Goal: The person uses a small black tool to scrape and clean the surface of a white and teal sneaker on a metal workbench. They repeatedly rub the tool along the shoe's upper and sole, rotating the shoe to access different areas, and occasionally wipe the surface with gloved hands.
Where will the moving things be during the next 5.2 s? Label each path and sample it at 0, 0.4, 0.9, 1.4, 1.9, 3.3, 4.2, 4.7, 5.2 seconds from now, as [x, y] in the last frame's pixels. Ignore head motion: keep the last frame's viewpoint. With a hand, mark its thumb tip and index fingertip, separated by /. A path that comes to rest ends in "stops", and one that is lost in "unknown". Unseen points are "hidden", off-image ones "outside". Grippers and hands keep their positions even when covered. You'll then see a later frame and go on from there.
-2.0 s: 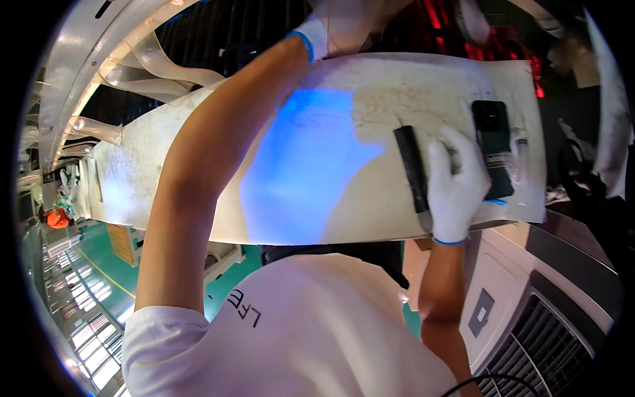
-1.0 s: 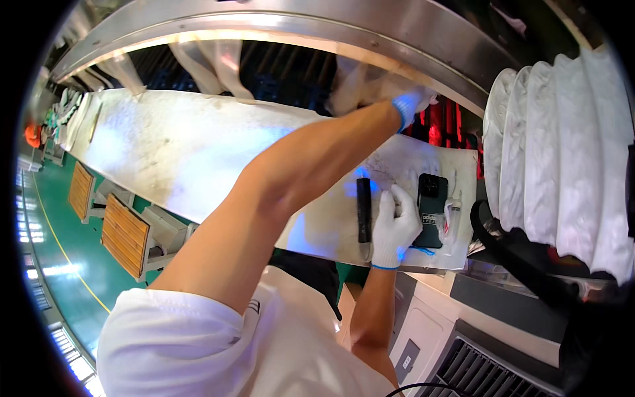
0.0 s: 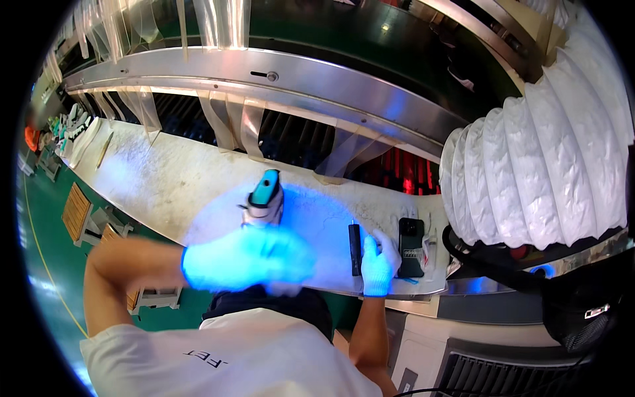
white sneaker on teal last: [264, 201] [264, 201] [264, 201] [268, 217] [259, 257] [287, 271] [273, 293] [269, 291] [276, 286]
black shoe sole with pink tread: hidden hidden [342, 217] [311, 251] [315, 256] [299, 323] [280, 339] [272, 339] [268, 337]
left hand: [303, 273]/[314, 264] [463, 83]/[466, 73] [318, 291]/[343, 284] [273, 251]/[256, 205] [267, 297]/[246, 253] [280, 313]/[281, 306] [279, 342]/[251, 336] [264, 345]/[254, 316] [256, 346]/[276, 305]
right hand: [369, 238]/[377, 233] [371, 240]/[375, 235] [354, 242]/[365, 225] [293, 305]/[318, 272] [297, 308]/[325, 282] [313, 323]/[323, 303] [278, 338]/[294, 338] [269, 343]/[284, 337] [262, 338]/[282, 312]

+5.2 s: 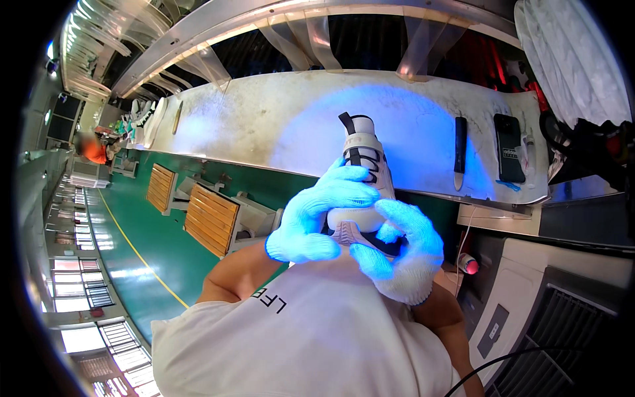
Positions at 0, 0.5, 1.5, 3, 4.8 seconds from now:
white sneaker on teal last: [367, 174] [379, 169] [357, 159] [344, 138] [339, 140]
black shoe sole with pink tread: [359, 238] [375, 233] [345, 217] [329, 176] [326, 167]
left hand: [344, 250]/[368, 199] [366, 236]/[378, 195] [334, 226]/[335, 192] [313, 182]/[308, 142] [300, 177]/[326, 121]
right hand: [352, 242]/[375, 203] [361, 242]/[393, 191] [317, 222]/[345, 176] [313, 193]/[345, 146] [327, 187]/[356, 141]

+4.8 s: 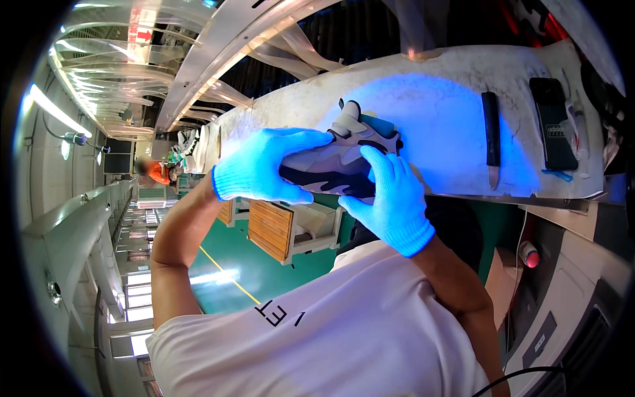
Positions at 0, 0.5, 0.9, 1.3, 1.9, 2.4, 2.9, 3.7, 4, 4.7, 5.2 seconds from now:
white sneaker on teal last: [345, 154] [347, 143] [349, 143] [351, 140] [407, 151] [363, 192] [361, 200] [410, 203] [411, 208] [376, 178] [376, 173]
black shoe sole with pink tread: [335, 185] [350, 176] [351, 179] [330, 177] [427, 172] [362, 229] [345, 261] [418, 291] [415, 291] [376, 251] [356, 235]
left hand: [307, 201]/[327, 137] [336, 191]/[331, 153] [349, 182]/[318, 151] [357, 167]/[344, 153] [408, 245]/[408, 201] [383, 259]/[369, 220] [345, 287]/[342, 275] [418, 298]/[432, 269] [421, 300]/[429, 276] [381, 271]/[378, 214] [357, 249]/[352, 229]
right hand: [346, 202]/[365, 150] [343, 196]/[363, 148] [339, 194]/[359, 148] [347, 193]/[370, 140] [417, 222]/[449, 174] [331, 250]/[350, 188] [321, 285]/[335, 228] [402, 307]/[429, 266] [418, 311]/[438, 269] [380, 285]/[399, 216] [357, 252]/[344, 213]

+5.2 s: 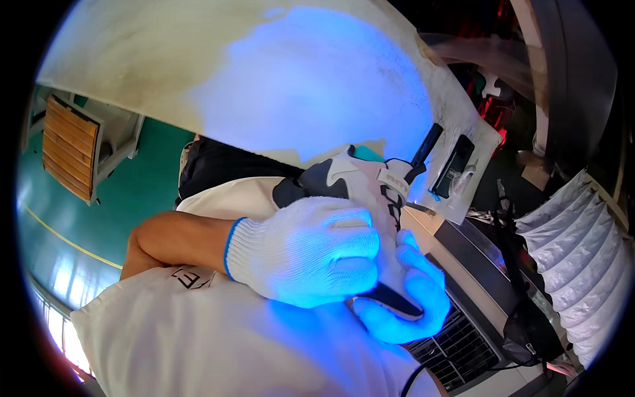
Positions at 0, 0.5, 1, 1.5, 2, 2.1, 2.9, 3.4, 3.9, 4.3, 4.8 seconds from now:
white sneaker on teal last: [362, 194] [350, 144] [375, 168] [366, 148] [369, 153] [375, 153] [353, 127] [385, 130] [383, 141] [423, 195] [437, 128]
black shoe sole with pink tread: [382, 296] [298, 158] [353, 192] [344, 182] [351, 188] [357, 188] [336, 161] [407, 157] [409, 166] [423, 223] [391, 172]
left hand: [353, 293]/[346, 274] [370, 239]/[395, 213] [334, 207]/[382, 177] [323, 178]/[341, 159] [334, 188]/[353, 160] [339, 189]/[358, 160] [306, 106]/[350, 76] [364, 219]/[417, 140] [376, 223]/[416, 149] [374, 220]/[428, 143] [370, 186]/[353, 88]
right hand: [362, 299]/[392, 289] [351, 244]/[367, 212] [349, 204]/[383, 173] [349, 199]/[380, 162] [352, 207]/[384, 169] [355, 209]/[385, 161] [405, 163]/[401, 152] [429, 114]/[405, 74] [447, 159]/[440, 113] [461, 220]/[479, 181] [449, 209]/[466, 176]

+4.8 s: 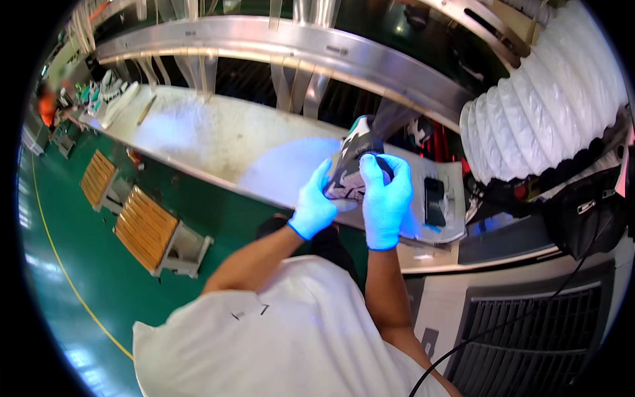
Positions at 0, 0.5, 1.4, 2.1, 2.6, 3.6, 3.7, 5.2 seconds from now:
white sneaker on teal last: [354, 149] [319, 236] [319, 240] [318, 242] [318, 244] [353, 215] [353, 216] [311, 177]
black shoe sole with pink tread: [351, 182] [311, 260] [313, 268] [309, 265] [311, 262] [335, 248] [336, 249] [310, 206]
left hand: [354, 205]/[328, 164] [310, 281]/[302, 246] [308, 273]/[308, 254] [308, 276]/[302, 249] [313, 272]/[320, 216] [348, 258]/[357, 199] [346, 259]/[358, 202] [298, 230]/[279, 148]
right hand: [363, 161]/[377, 156] [313, 270]/[326, 249] [310, 278]/[323, 259] [306, 278]/[318, 261] [306, 271]/[339, 230] [336, 260]/[370, 196] [340, 262]/[371, 199] [392, 184]/[417, 172]

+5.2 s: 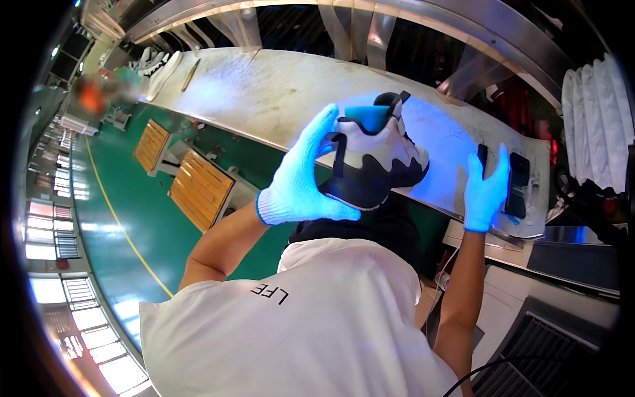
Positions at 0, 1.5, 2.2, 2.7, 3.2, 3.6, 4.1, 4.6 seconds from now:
white sneaker on teal last: [375, 147] [360, 134] [357, 133] [349, 138] [355, 127] [361, 127] [400, 143] [396, 142]
black shoe sole with pink tread: [372, 184] [352, 170] [355, 166] [343, 172] [360, 155] [367, 150] [395, 173] [400, 171]
black-handled knife: [482, 161] [394, 145] [393, 143] [379, 138] [357, 79] [462, 173] [466, 140] [454, 144]
left hand: [355, 212]/[332, 108] [359, 188]/[359, 118] [347, 183]/[337, 117] [349, 192]/[338, 126] [336, 151]/[333, 114] [345, 148]/[355, 104] [352, 161]/[361, 127] [369, 175]/[378, 105]
right hand: [475, 156]/[503, 145] [453, 100]/[433, 119] [456, 97]/[428, 110] [424, 83]/[409, 109] [346, 90]/[361, 90] [472, 152]/[468, 163] [447, 123]/[442, 123] [429, 126]/[435, 132]

